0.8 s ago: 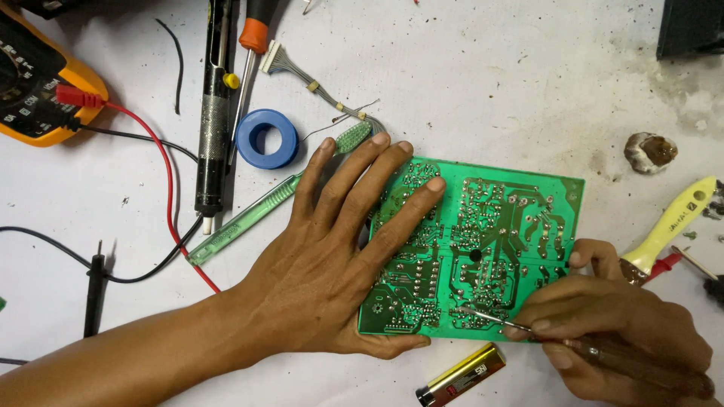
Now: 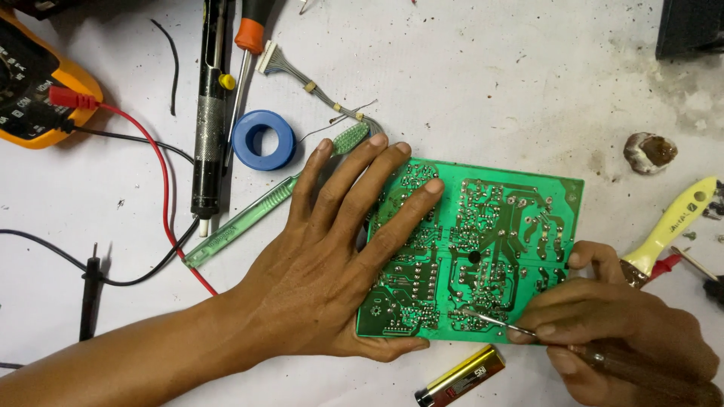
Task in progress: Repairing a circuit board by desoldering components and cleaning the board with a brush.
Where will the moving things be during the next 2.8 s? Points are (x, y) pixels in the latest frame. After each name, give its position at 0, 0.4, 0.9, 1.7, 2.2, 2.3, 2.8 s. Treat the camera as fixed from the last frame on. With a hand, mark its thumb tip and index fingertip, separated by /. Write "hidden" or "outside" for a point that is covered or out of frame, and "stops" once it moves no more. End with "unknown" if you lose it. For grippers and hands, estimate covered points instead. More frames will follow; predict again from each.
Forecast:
thin screwdriver with translucent red handle: (588, 355) (584, 353) (577, 351) (570, 376) (572, 390) (587, 360) (661, 336)
left hand: (437, 349)/(437, 190) (437, 351)/(437, 189) (437, 349)/(436, 189) (440, 346)/(438, 187) (436, 349)/(437, 189) (437, 349)/(437, 190) (459, 346)/(444, 208)
right hand: (543, 335)/(546, 341) (538, 338)/(532, 340) (529, 333)/(531, 337) (545, 347)/(533, 333) (546, 354)/(559, 281) (583, 366)/(594, 242) (655, 355)/(641, 319)

